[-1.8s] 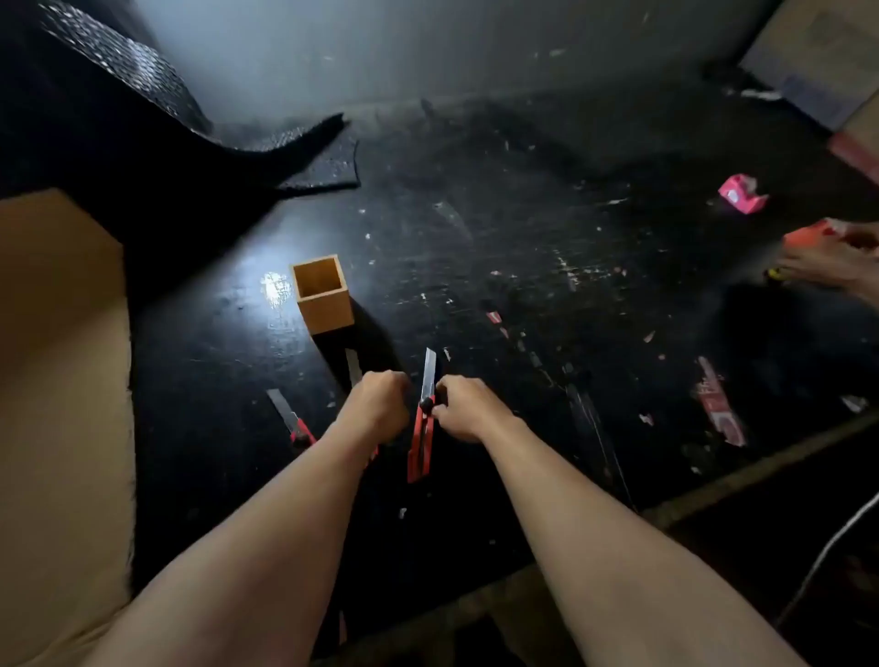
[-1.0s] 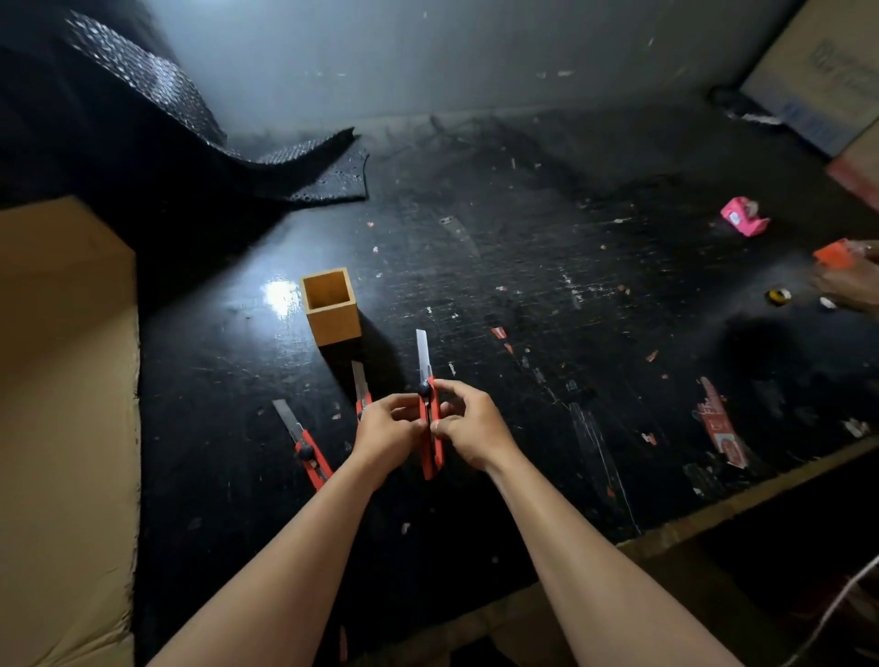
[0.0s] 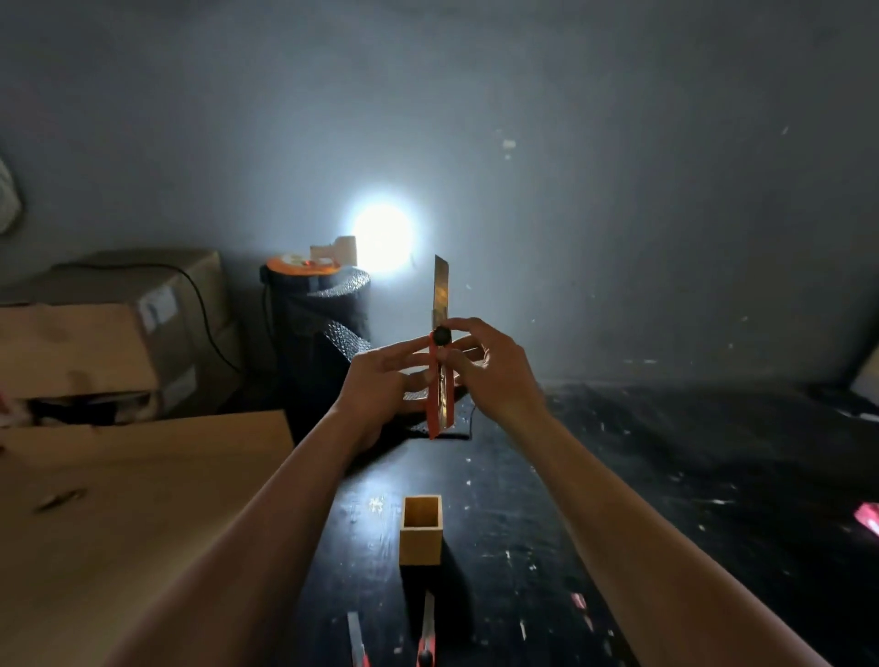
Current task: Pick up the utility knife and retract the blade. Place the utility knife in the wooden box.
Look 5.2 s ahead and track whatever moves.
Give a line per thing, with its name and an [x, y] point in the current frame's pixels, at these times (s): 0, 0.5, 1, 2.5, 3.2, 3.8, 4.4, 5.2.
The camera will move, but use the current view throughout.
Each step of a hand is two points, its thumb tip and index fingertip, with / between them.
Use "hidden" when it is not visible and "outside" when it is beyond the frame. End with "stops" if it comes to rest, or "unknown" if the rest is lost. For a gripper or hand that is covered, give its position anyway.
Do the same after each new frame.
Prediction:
red utility knife: [441, 364] [450, 363] [461, 361] [450, 341] [450, 340] [449, 340] [443, 409] [423, 484]
left hand: [432, 381]/[437, 347] [437, 377]/[445, 339] [443, 372]/[458, 335] [444, 330]/[446, 302] [441, 329]/[446, 300] [442, 331]/[445, 302] [420, 404]/[425, 395] [430, 533]/[405, 493]
right hand: [440, 340]/[440, 324] [450, 350]/[451, 345] [461, 367]/[460, 358] [448, 377]/[440, 358] [453, 372]/[446, 359] [450, 370]/[454, 349] [445, 394]/[448, 347] [436, 481]/[429, 451]

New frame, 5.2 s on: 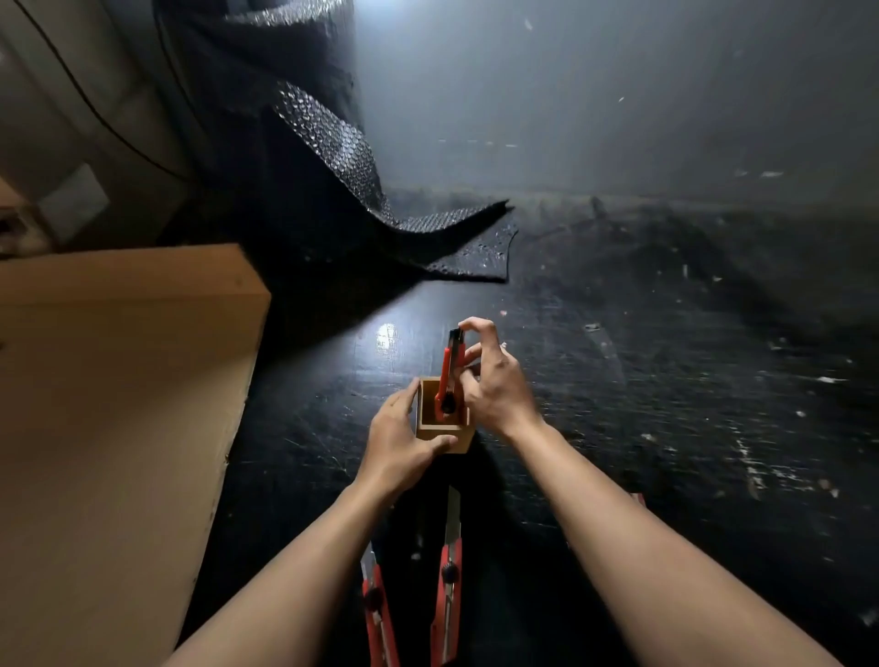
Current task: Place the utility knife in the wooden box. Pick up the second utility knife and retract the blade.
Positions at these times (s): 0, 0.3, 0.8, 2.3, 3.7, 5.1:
red utility knife: [449, 589] [449, 589] [449, 589] [455, 627] [627, 411] [675, 269]
left hand: [458, 439]/[422, 379] [457, 431]/[426, 373] [450, 433]/[427, 373] [446, 609]/[461, 584] [525, 372]/[549, 267] [586, 268]/[598, 130]
right hand: [468, 370]/[459, 328] [461, 372]/[450, 340] [471, 369]/[461, 346] [460, 618]/[444, 582] [580, 338]/[571, 280] [613, 367]/[593, 297]

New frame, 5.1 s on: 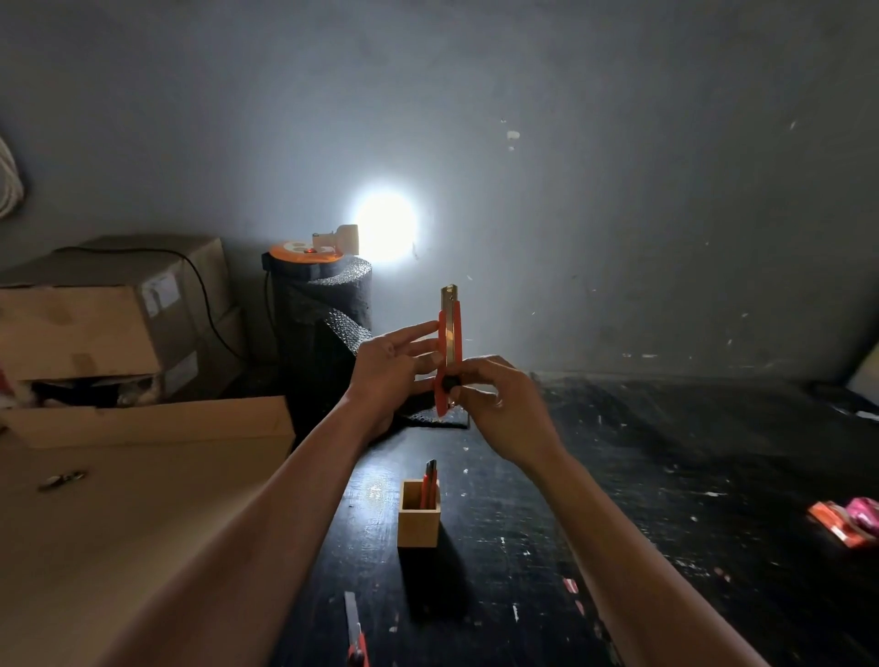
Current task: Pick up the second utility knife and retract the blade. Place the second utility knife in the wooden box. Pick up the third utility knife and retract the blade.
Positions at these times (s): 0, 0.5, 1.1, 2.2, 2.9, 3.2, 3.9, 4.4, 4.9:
red utility knife: [449, 352] [447, 350] [440, 408] [411, 485] stops
red utility knife: [357, 644] [357, 644] [357, 644] [357, 644] [357, 644] [357, 644] outside [386, 535] [433, 430]
left hand: [441, 359]/[443, 328] [439, 359]/[438, 327] [425, 422]/[434, 396] [415, 525]/[404, 478] [394, 535]/[387, 508] [357, 646]/[358, 622] outside [381, 578]/[383, 542] [414, 477]/[431, 430]
right hand: [452, 386]/[447, 368] [446, 387]/[439, 369] [443, 373]/[450, 341] [411, 463]/[408, 453] [412, 488]/[410, 490] [388, 600]/[386, 600] outside [396, 563]/[396, 530] [436, 406]/[435, 395]

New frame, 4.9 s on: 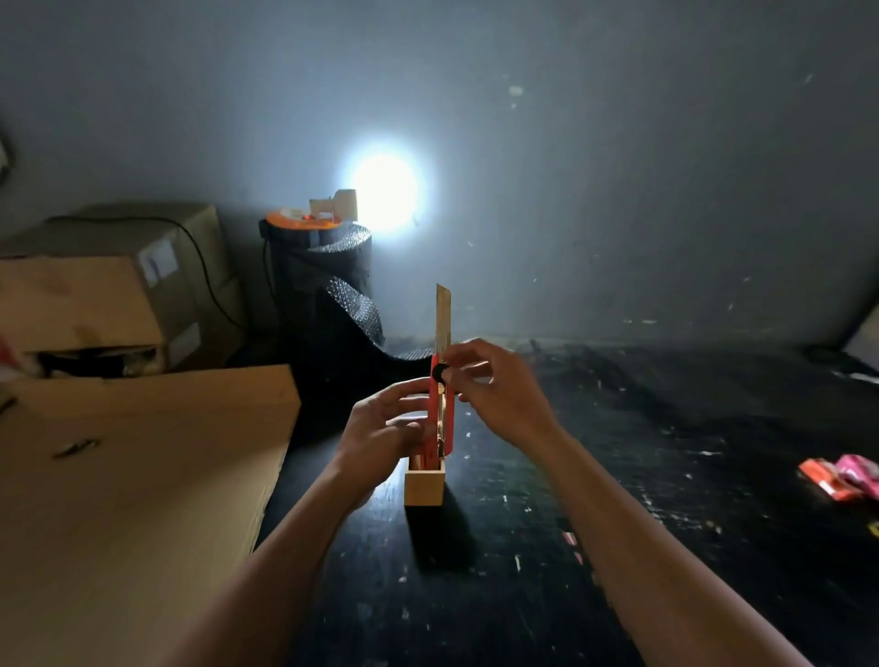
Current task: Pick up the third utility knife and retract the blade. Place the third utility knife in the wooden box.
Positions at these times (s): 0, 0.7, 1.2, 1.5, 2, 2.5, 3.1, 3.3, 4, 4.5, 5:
red utility knife: [441, 391] [440, 324] [437, 319] [441, 312] [448, 309] [439, 315] [437, 344] [438, 368] [430, 415] [427, 444] [432, 447]
left hand: [422, 437]/[438, 392] [425, 355]/[435, 313] [430, 328]/[441, 302] [436, 320]/[442, 294] [438, 316]/[444, 291] [432, 324]/[440, 300] [424, 354]/[437, 330] [427, 381]/[436, 357] [424, 469]/[397, 435] [439, 475]/[416, 440] [429, 483]/[405, 437]
right hand: [443, 367]/[441, 357] [443, 349]/[435, 334] [439, 354]/[431, 335] [438, 354]/[436, 337] [446, 349]/[449, 326] [442, 354]/[435, 331] [445, 332]/[452, 326] [434, 334]/[447, 300] [441, 399]/[437, 377] [435, 439]/[427, 419] [438, 437]/[435, 428]

